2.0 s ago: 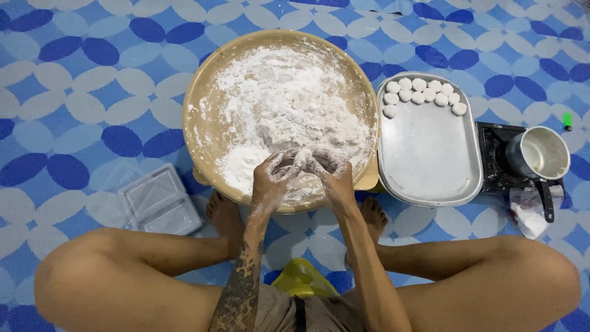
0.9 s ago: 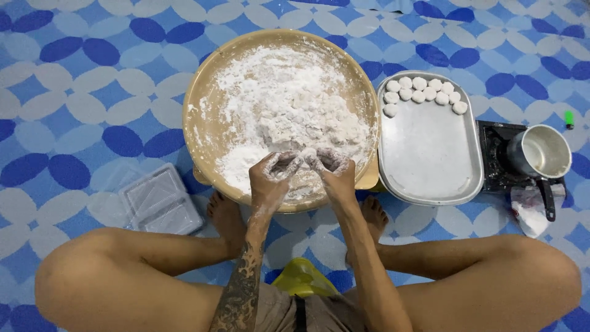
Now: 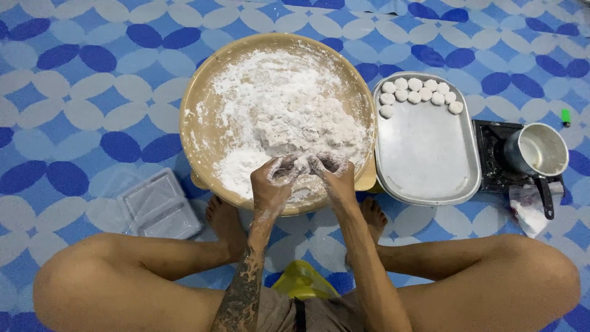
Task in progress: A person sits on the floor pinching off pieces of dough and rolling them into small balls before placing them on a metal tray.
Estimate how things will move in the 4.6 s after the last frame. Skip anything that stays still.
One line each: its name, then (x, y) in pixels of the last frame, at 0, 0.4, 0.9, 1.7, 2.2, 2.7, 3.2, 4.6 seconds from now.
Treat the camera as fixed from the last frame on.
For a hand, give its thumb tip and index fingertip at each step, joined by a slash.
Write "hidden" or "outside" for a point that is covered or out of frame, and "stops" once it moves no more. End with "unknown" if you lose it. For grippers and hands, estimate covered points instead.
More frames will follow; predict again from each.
right hand: (322, 172)/(331, 167) (313, 171)/(339, 165) (316, 171)/(329, 166) (318, 173)/(330, 167) (306, 171)/(338, 162) (316, 180)/(337, 165) (312, 175)/(319, 160) (318, 171)/(327, 161)

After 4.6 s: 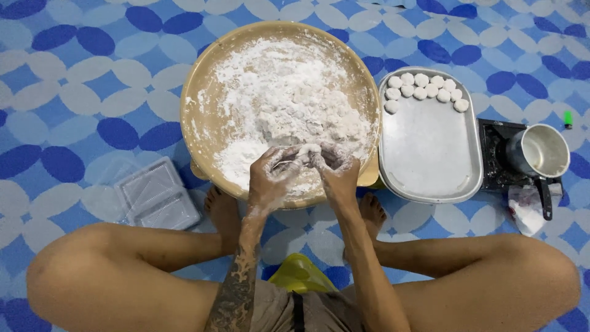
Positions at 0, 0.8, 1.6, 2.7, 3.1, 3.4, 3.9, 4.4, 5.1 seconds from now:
small white dough ball: (310, 153) (304, 157) (303, 160) (299, 160) (299, 160) (302, 158) (301, 157) (299, 158) (303, 153)
left hand: (284, 170)/(281, 160) (277, 168)/(277, 160) (288, 165)/(281, 155) (288, 161)/(284, 159) (287, 167)/(277, 151) (292, 166)/(282, 148) (286, 162)/(279, 147) (285, 164)/(273, 141) (288, 167)/(282, 154)
right hand: (323, 165)/(332, 155) (317, 169)/(321, 155) (318, 171)/(328, 158) (320, 176)/(325, 163) (305, 170)/(316, 153) (308, 161)/(317, 153) (315, 170)/(322, 161) (318, 170)/(336, 154) (319, 167)/(335, 154)

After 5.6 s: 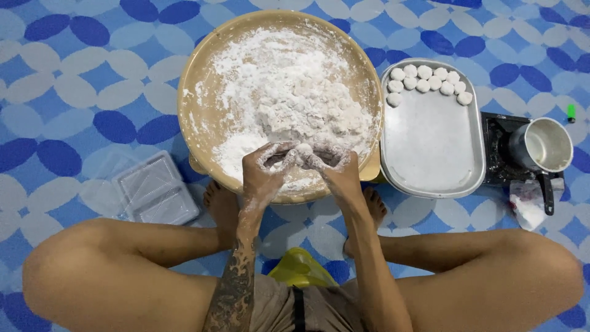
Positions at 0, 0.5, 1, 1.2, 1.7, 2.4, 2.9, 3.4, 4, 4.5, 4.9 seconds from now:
left hand: (284, 157)/(279, 150) (283, 162)/(278, 152) (291, 158)/(283, 146) (285, 158)/(278, 148) (291, 160)/(284, 151) (297, 156)/(291, 149) (295, 160)/(268, 147) (288, 158)/(283, 152) stops
right hand: (312, 164)/(340, 154) (312, 159)/(319, 149) (317, 162)/(323, 150) (320, 162)/(326, 151) (319, 158)/(327, 148) (318, 158)/(329, 151) (316, 158)/(356, 148) (324, 170)/(348, 157) (322, 164)/(344, 150) (321, 165)/(337, 152) (316, 167)/(353, 146)

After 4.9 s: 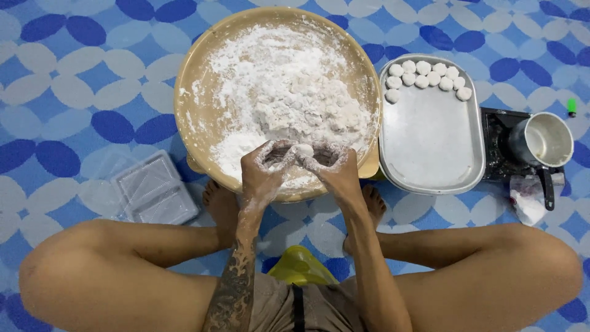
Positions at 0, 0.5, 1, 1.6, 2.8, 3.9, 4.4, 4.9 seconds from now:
small white dough ball: (303, 151) (302, 145) (300, 147) (303, 146) hidden hidden (271, 149) (286, 147)
left hand: (285, 157)/(279, 150) (281, 162)/(272, 148) (286, 158)/(278, 149) (296, 159)/(287, 142) (253, 152)/(247, 139) (248, 152)/(242, 140) (253, 152)/(250, 143) (274, 154)/(271, 145)
right hand: (313, 165)/(350, 143) (310, 161)/(347, 142) (321, 165)/(352, 146) (319, 161)/(325, 151) (286, 174)/(282, 157) (274, 167)/(274, 154) (275, 159)/(281, 155) (298, 161)/(316, 150)

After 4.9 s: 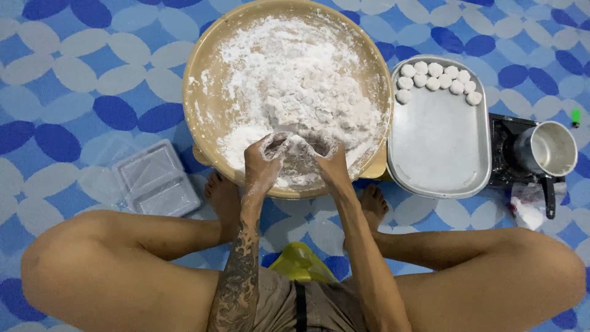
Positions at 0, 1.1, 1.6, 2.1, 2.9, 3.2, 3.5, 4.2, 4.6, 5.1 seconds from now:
right hand: (308, 158)/(326, 148) (316, 155)/(321, 144) (316, 161)/(337, 145) (315, 158)/(335, 146) (319, 155)/(333, 146) (317, 159)/(336, 147) (317, 159)/(334, 146) (324, 158)/(339, 146) (325, 156)/(334, 145) (318, 157)/(339, 145)

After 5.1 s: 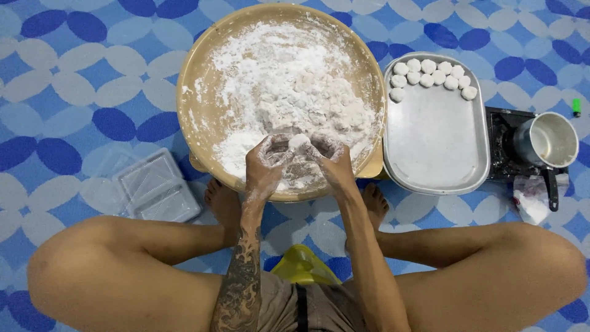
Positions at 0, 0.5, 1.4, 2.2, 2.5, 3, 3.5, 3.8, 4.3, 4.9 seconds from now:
small white dough ball: (300, 143) (300, 145) (302, 144) (308, 145) (335, 132) (416, 102) (411, 92) (417, 88) (409, 88) (409, 88)
left hand: (283, 155)/(276, 141) (285, 159)/(275, 145) (287, 157)/(277, 141) (298, 151)/(288, 138) (325, 146)/(315, 129) (411, 109)/(411, 95) (388, 120)/(398, 107) (376, 99)/(388, 85) (278, 93)/(273, 70) (265, 105)/(256, 90)
right hand: (312, 159)/(333, 146) (313, 163)/(333, 147) (318, 161)/(338, 148) (326, 162)/(345, 148) (343, 143)/(371, 134) (423, 99)/(432, 97) (419, 93)/(424, 91) (419, 78)/(423, 75) (345, 115)/(346, 107) (303, 109)/(296, 92)

